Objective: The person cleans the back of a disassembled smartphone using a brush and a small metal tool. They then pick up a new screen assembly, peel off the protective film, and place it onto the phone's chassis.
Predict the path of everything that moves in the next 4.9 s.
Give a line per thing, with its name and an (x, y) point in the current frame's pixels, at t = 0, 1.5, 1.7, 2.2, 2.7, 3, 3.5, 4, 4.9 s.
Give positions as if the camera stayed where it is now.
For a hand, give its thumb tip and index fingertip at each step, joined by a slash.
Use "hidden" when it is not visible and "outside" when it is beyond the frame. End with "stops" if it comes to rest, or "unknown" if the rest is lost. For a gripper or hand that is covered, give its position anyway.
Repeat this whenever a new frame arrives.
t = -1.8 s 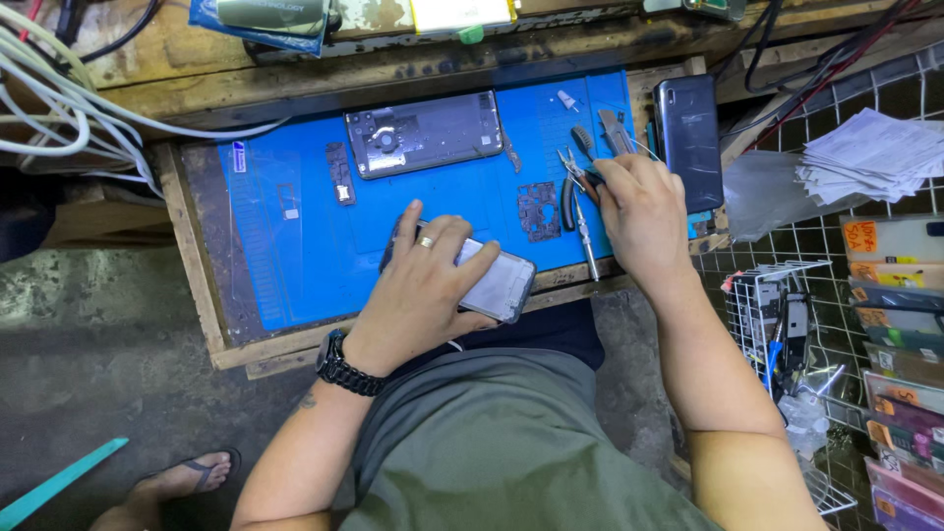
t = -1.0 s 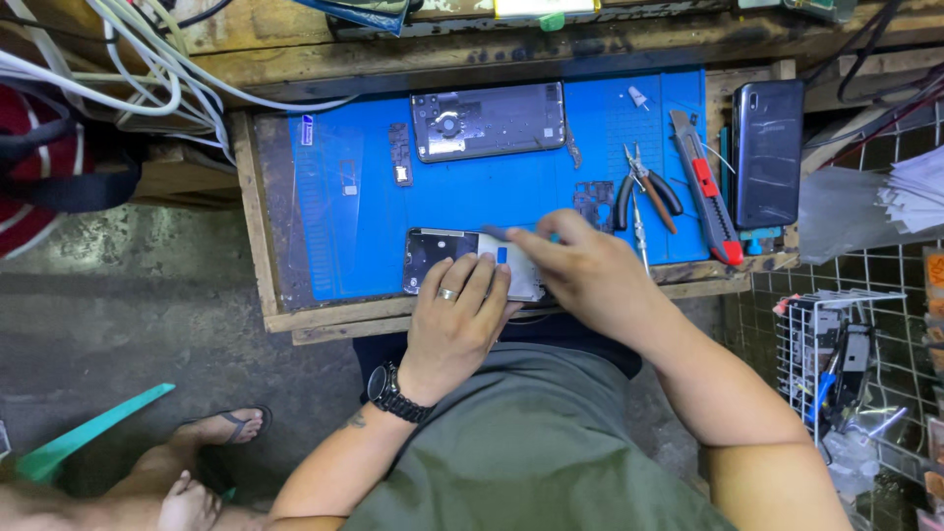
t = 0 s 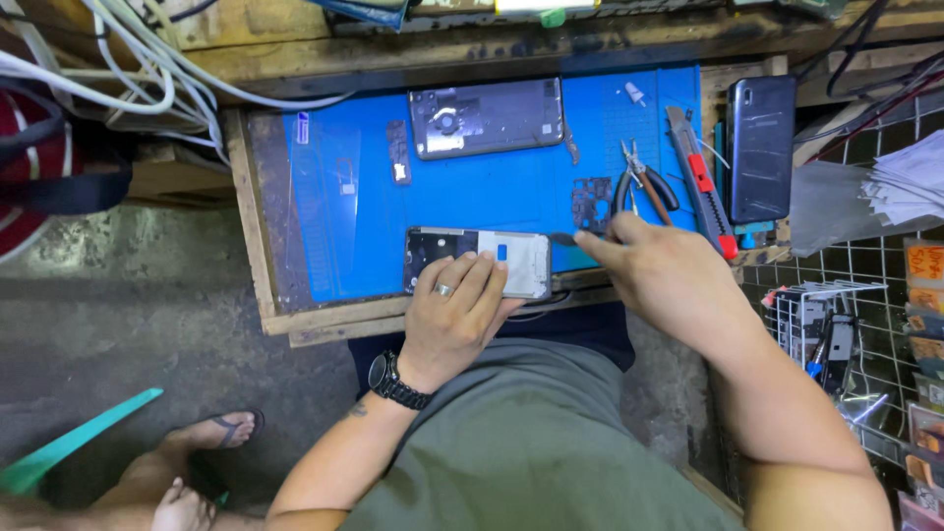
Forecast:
orange and black toothbrush: (615, 257) (557, 246) (563, 242) (559, 251) (564, 251) (562, 245) (552, 244) (589, 257) (605, 252)
right hand: (609, 270)/(568, 235) (551, 255)/(519, 227) (551, 253)/(521, 226) (557, 254)/(525, 223) (562, 249)/(529, 223) (557, 256)/(531, 228) (546, 252)/(517, 226) (586, 262)/(558, 230) (595, 261)/(569, 233)

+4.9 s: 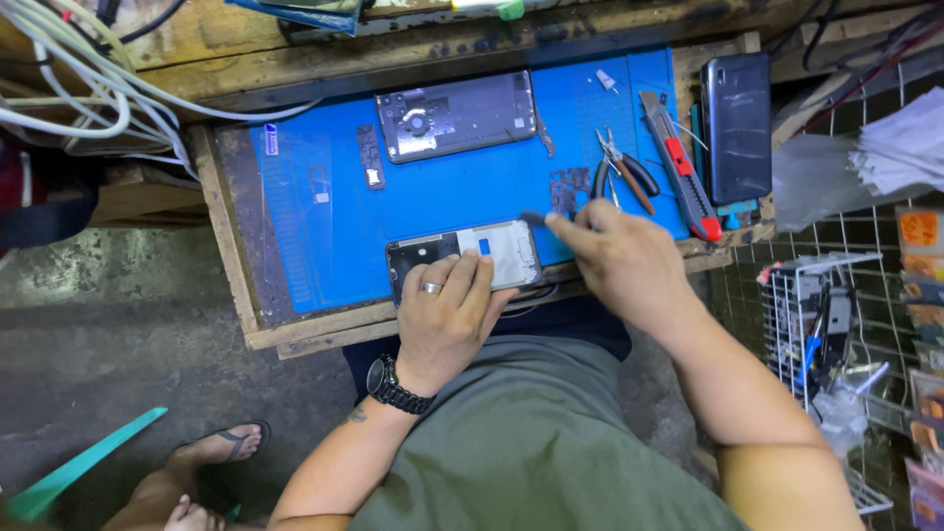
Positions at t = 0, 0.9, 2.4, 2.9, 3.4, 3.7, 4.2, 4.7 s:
orange and black toothbrush: (586, 243) (591, 241) (571, 268) (560, 237) (553, 225) (482, 255) (460, 250) (447, 236)
left hand: (509, 291)/(486, 256) (511, 289)/(488, 257) (508, 292)/(486, 255) (507, 292)/(484, 256) (504, 292)/(480, 258) (498, 292)/(479, 262) (502, 290)/(478, 273) (498, 295)/(474, 271)
right hand: (577, 253)/(548, 227) (587, 260)/(549, 232) (580, 269)/(541, 244) (555, 246)/(520, 224) (545, 243)/(509, 217) (485, 264)/(443, 238) (459, 259)/(423, 244) (442, 254)/(404, 243)

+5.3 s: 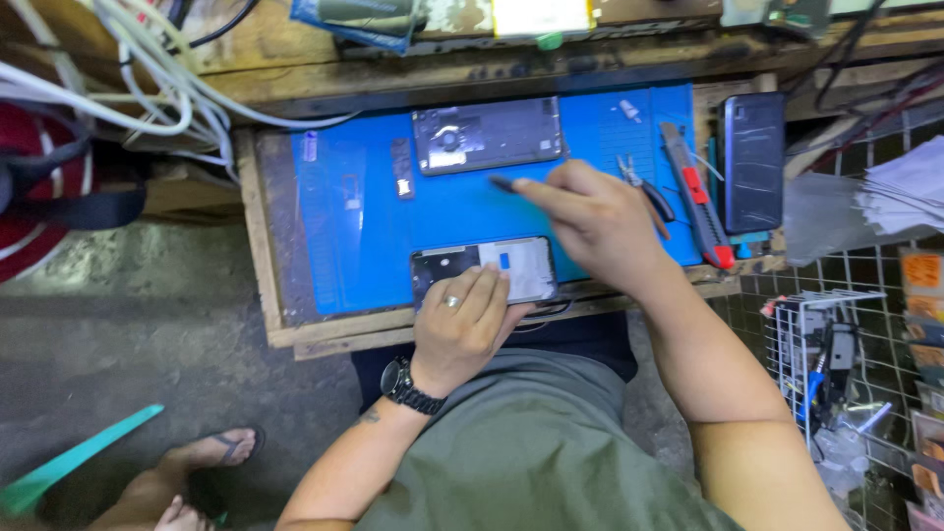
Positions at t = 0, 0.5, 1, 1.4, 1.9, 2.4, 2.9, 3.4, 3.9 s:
disassembled phone chassis: (482, 276) (482, 273) (488, 270) (488, 243) (483, 220) (486, 223) (482, 236) (459, 238) (446, 263)
orange and black toothbrush: (556, 205) (679, 209) (689, 213) stops
left hand: (525, 303)/(504, 274) (522, 304)/(504, 269) (515, 308)/(490, 274) (504, 287)/(430, 212) (466, 256)/(434, 206) (467, 256)/(440, 208) (532, 276)/(438, 189) (486, 268)/(420, 200) (485, 276)/(423, 235)
right hand: (556, 209)/(523, 179) (651, 223)/(650, 193) (545, 295)/(533, 270) (538, 283)/(536, 264) (524, 273)/(517, 246) (534, 250)/(519, 226) (514, 286)/(516, 266) (523, 287)/(525, 249) (533, 279)/(534, 250)

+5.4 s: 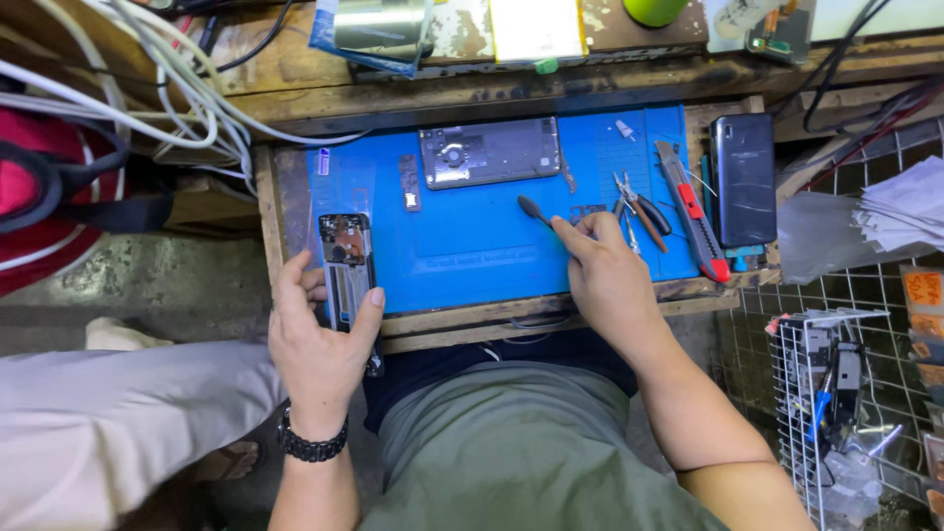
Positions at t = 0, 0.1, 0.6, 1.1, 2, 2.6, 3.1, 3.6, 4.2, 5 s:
disassembled phone chassis: (350, 283) (349, 286) (339, 292) (336, 295) (324, 300) (318, 302) (310, 306) (303, 310) (282, 318) (273, 325)
orange and black toothbrush: (572, 240) (563, 237) (510, 245) (498, 222) (491, 229) (444, 275) (431, 276) (423, 287) (420, 262) (420, 262)
clear glass screen protector: (344, 192) (344, 192) (344, 192) (344, 192) (344, 192) (344, 192) (344, 192) (344, 192) (336, 214) (383, 37)
left hand: (377, 295)/(307, 255) (376, 295)/(306, 255) (370, 298)/(296, 260) (364, 303)/(288, 263) (353, 308)/(276, 271) (350, 308)/(271, 270) (340, 311)/(258, 277) (331, 316)/(251, 282) (310, 322)/(227, 290) (305, 331)/(212, 300)
right hand: (577, 255)/(556, 220) (562, 249)/(545, 211) (511, 262)/(489, 223) (503, 237)/(485, 198) (502, 245)/(475, 214) (478, 265)/(441, 238) (464, 287)/(422, 265) (459, 280)/(420, 266) (336, 247)/(291, 238) (445, 98)/outside

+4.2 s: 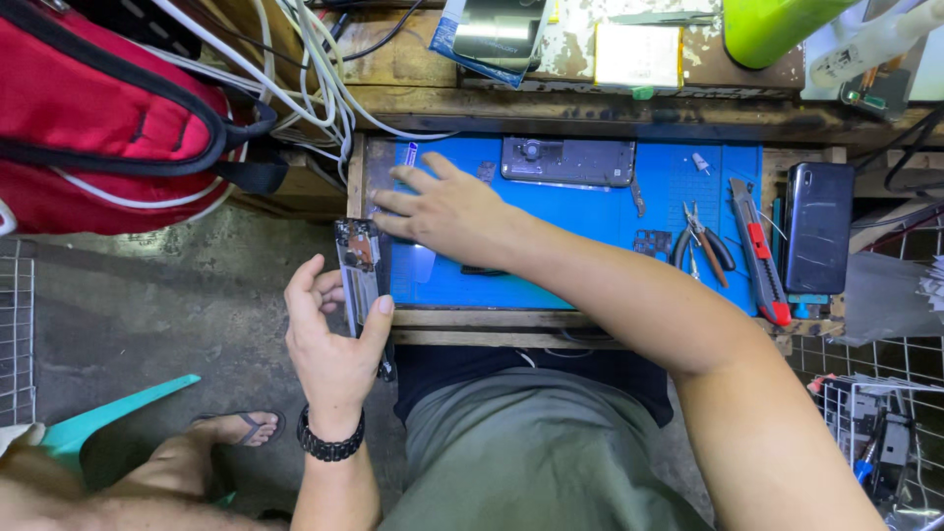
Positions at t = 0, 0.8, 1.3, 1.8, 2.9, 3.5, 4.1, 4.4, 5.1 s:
disassembled phone chassis: (363, 292) (355, 296) (366, 290) (366, 290) (344, 306) (357, 301) (363, 299) (375, 295) (383, 295)
orange and black toothbrush: (513, 271) (513, 271) (513, 271) (513, 271) (493, 238) (513, 260) stops
clear glass screen protector: (420, 204) (506, 47) (489, 11) (492, 26) stops
small SIM card tray: (439, 200) (439, 200) (439, 200) (439, 200) (439, 200) (439, 200) (446, 205) (531, 167) (551, 154)
left hand: (386, 300)/(319, 257) (381, 308)/(307, 264) (390, 302)/(320, 257) (389, 303)/(319, 259) (371, 316)/(296, 275) (382, 307)/(312, 267) (386, 306)/(319, 266) (399, 303)/(334, 259) (404, 305)/(343, 259)
right hand: (416, 234)/(376, 219) (554, 111)/(524, 14) (524, 27)/outside (549, 43)/outside (524, 263)/(502, 231) (482, 240)/(479, 213) (446, 217)/(445, 203) (532, 184)/(530, 165) (485, 220)/(477, 212)

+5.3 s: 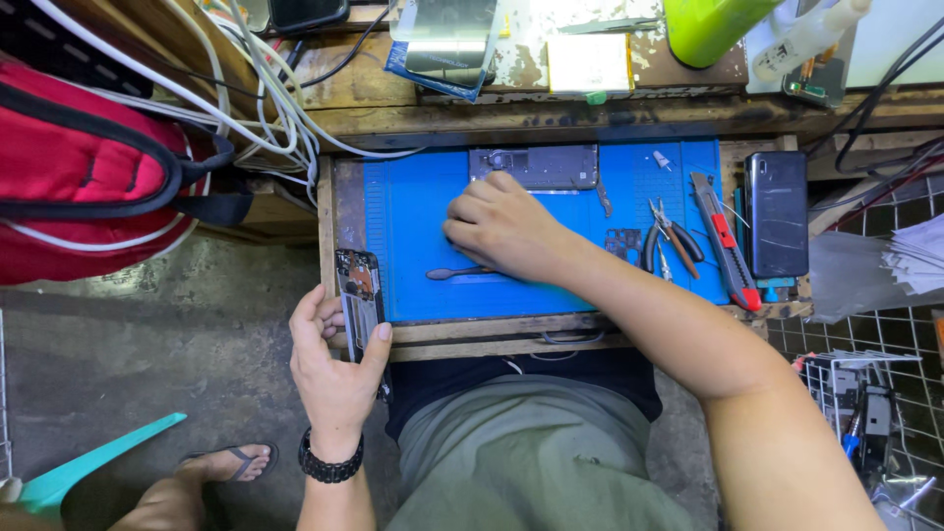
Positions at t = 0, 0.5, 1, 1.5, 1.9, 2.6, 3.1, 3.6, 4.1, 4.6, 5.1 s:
disassembled phone chassis: (363, 317) (370, 319) (359, 321) (351, 327) (341, 329) (327, 336) (325, 333) (334, 329) (337, 331) (354, 331) (376, 330)
orange and black toothbrush: (487, 270) (487, 270) (491, 250) (490, 250) (494, 239) (453, 203) (461, 196) (458, 271) (456, 281) (466, 305) (633, 297)
narrow black loudspeaker module: (459, 214) (554, 166) stops
left hand: (385, 325)/(322, 286) (393, 328)/(328, 289) (382, 328)/(312, 292) (374, 334)/(305, 298) (366, 337)/(294, 301) (353, 348)/(278, 312) (351, 345)/(276, 310) (359, 345)/(283, 306) (363, 349)/(287, 309) (382, 352)/(302, 305) (398, 347)/(330, 299)
right hand: (460, 243)/(458, 231) (545, 178)/(551, 173) (517, 273)/(487, 248) (515, 269)/(475, 248) (513, 262)/(477, 242) (475, 227)/(443, 203) (476, 218)/(448, 194) (486, 289)/(445, 267) (488, 299)/(446, 279) (492, 323)/(451, 303) (651, 332)/(635, 293)

